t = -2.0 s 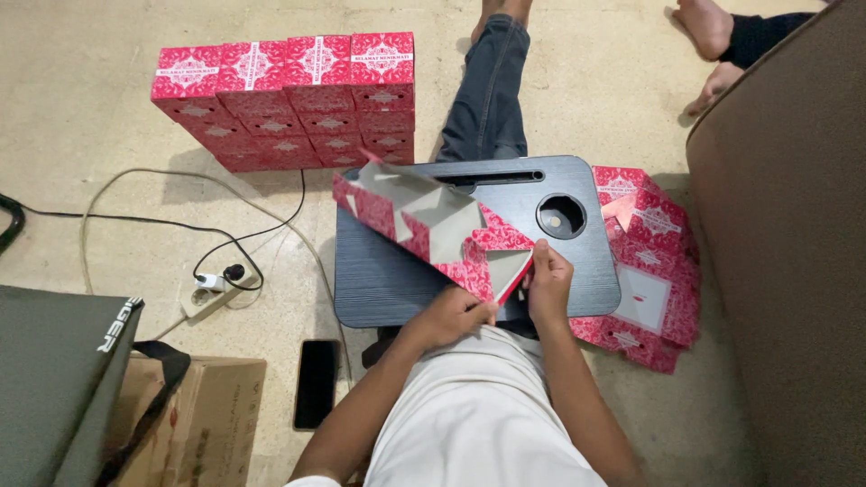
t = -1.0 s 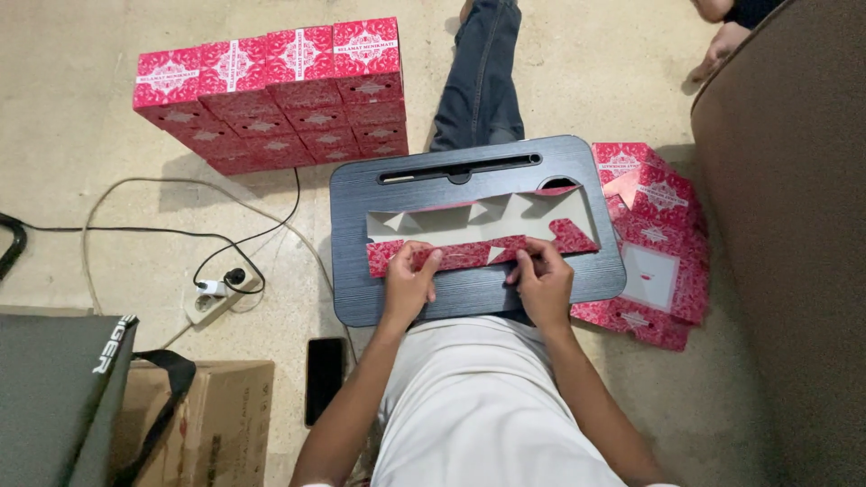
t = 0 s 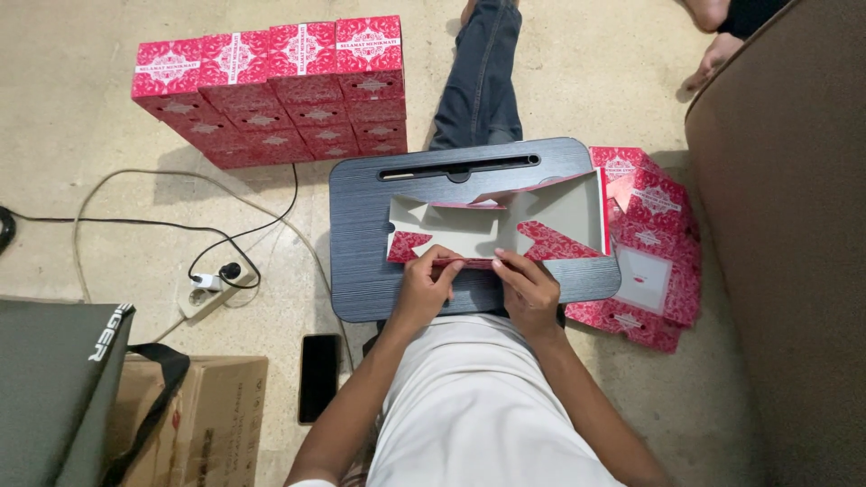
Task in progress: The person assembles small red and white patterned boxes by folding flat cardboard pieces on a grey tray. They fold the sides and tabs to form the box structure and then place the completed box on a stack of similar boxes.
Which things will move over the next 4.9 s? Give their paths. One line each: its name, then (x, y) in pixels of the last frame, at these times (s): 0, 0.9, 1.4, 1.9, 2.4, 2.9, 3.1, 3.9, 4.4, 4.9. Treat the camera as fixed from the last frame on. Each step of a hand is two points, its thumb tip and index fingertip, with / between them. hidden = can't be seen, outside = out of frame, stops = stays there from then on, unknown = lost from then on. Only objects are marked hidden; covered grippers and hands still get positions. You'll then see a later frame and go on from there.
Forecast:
red and white patterned cardboard box: (494, 230) (500, 253) (499, 257) (499, 260) (482, 217) (492, 198) (470, 198) (472, 207) stops
left hand: (460, 263)/(461, 265) (430, 258)/(411, 220) (450, 268)/(426, 266) (470, 300)/(477, 269) (514, 355)/(538, 313) (530, 254)/(544, 215) (495, 222)/(498, 202) (489, 236)/(488, 242) (489, 239)/(486, 242) (494, 243)/(491, 249)
right hand: (500, 265)/(489, 263) (526, 265)/(515, 264) (519, 273)/(505, 272) (516, 277)/(501, 279) (542, 213)/(529, 200) (504, 251)/(503, 235) (509, 250)/(508, 244) (512, 238)/(513, 234) (497, 248)/(489, 232) (516, 238)/(508, 213)

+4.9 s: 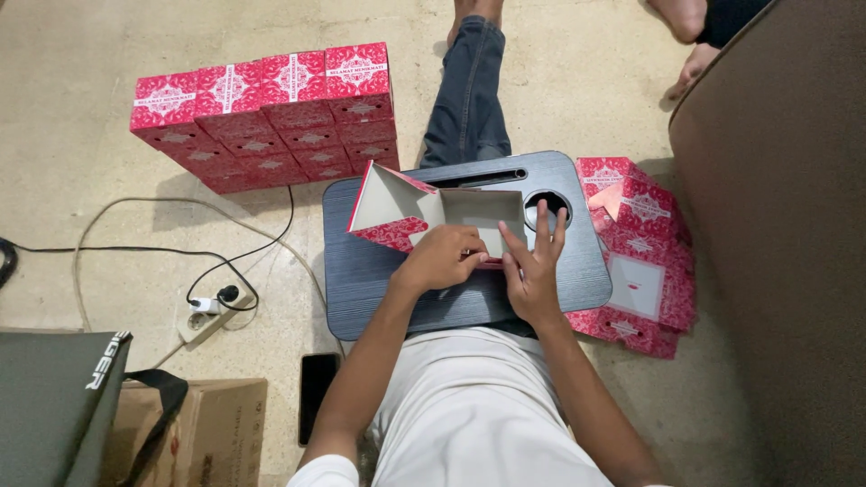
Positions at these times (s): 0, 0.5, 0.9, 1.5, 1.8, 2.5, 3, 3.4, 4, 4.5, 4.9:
red and white patterned cardboard box: (457, 219) (454, 212) (461, 216) (459, 217) (468, 220) (467, 243) (460, 253) (459, 257) stops
left hand: (486, 255)/(484, 261) (512, 271)/(519, 247) (461, 259)/(462, 234) (463, 259)/(469, 244) (463, 268)/(480, 246) (443, 264)/(434, 258) (438, 238)/(423, 194) (438, 251)/(419, 199) (434, 259)/(418, 216) stops
right hand: (507, 249)/(498, 225) (508, 252)/(510, 235) (491, 262)/(495, 256) (491, 267)/(494, 266) (492, 263)/(494, 264) (480, 289)/(493, 254) (491, 234)/(509, 184) (492, 233)/(499, 196) (498, 232)/(500, 199) stops

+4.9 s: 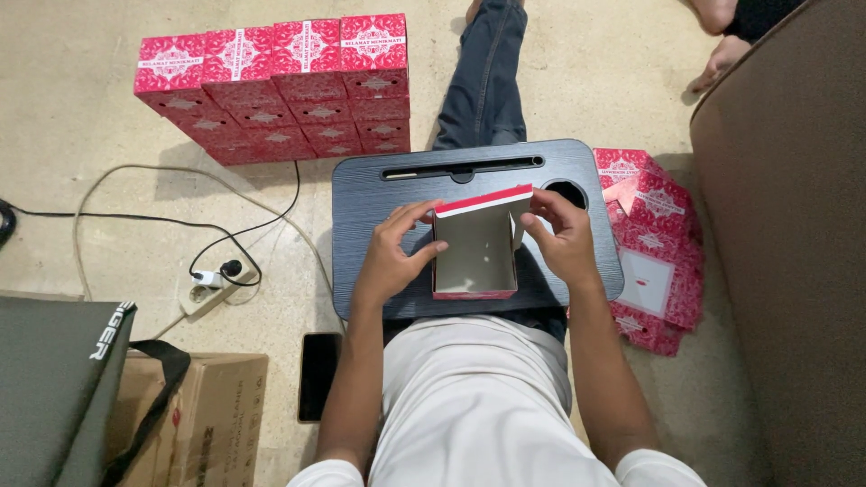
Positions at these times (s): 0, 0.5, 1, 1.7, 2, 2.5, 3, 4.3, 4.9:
left hand: (450, 244)/(441, 200) (449, 247)/(443, 203) (449, 248)/(443, 204) (443, 250)/(444, 211) (453, 263)/(453, 227) (448, 286)/(452, 267) (451, 290)/(452, 286) (445, 282)/(425, 282) (445, 284)/(436, 283)
right hand: (520, 213)/(521, 187) (517, 220)/(519, 191) (520, 220)/(521, 194) (516, 238)/(517, 208) (504, 262)/(504, 233) (501, 305)/(495, 267) (500, 297)/(494, 275) (503, 285)/(497, 269) (504, 277)/(493, 262)

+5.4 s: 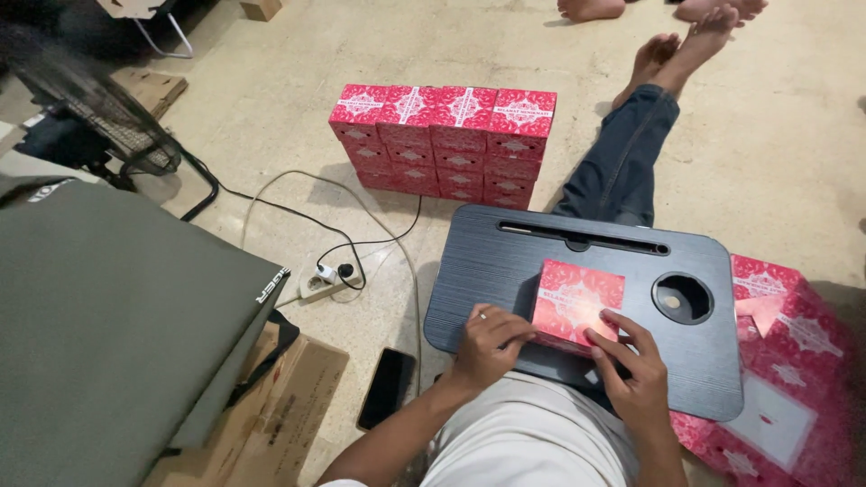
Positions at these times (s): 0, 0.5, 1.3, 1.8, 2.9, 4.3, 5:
red and white patterned cardboard box: (578, 307) (580, 304) (569, 244) (530, 135) (383, 69) (362, 68) (365, 72)
left hand: (533, 329)/(534, 333) (533, 327)/(539, 330) (527, 305)/(511, 249) (519, 209)/(465, 151) (414, 98)/(363, 74) (377, 95)/(355, 67) (382, 101)/(335, 70)
right hand: (597, 348)/(590, 331) (596, 348)/(591, 330) (600, 297)/(635, 263) (577, 180)/(595, 140) (429, 146)/(415, 104) (458, 198)/(450, 200) (474, 210)/(460, 208)

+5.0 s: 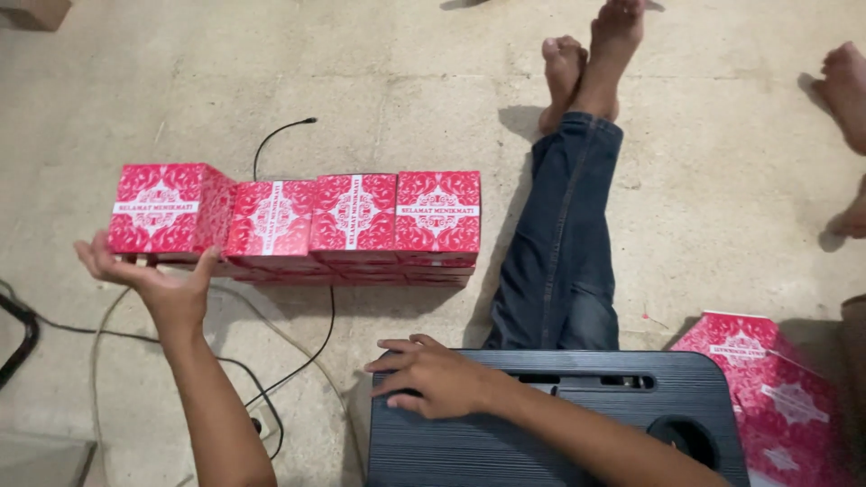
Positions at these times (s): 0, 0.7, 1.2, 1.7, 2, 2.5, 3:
flat red and white cardboard piece: (785, 440) (785, 440) (785, 440) (785, 440) (812, 481) (784, 481) outside
left hand: (215, 244)/(107, 232) (179, 298)/(142, 324) (625, 438)/(638, 432) outside outside outside outside
right hand: (392, 404)/(372, 397) (724, 378)/(720, 353) outside outside outside outside outside

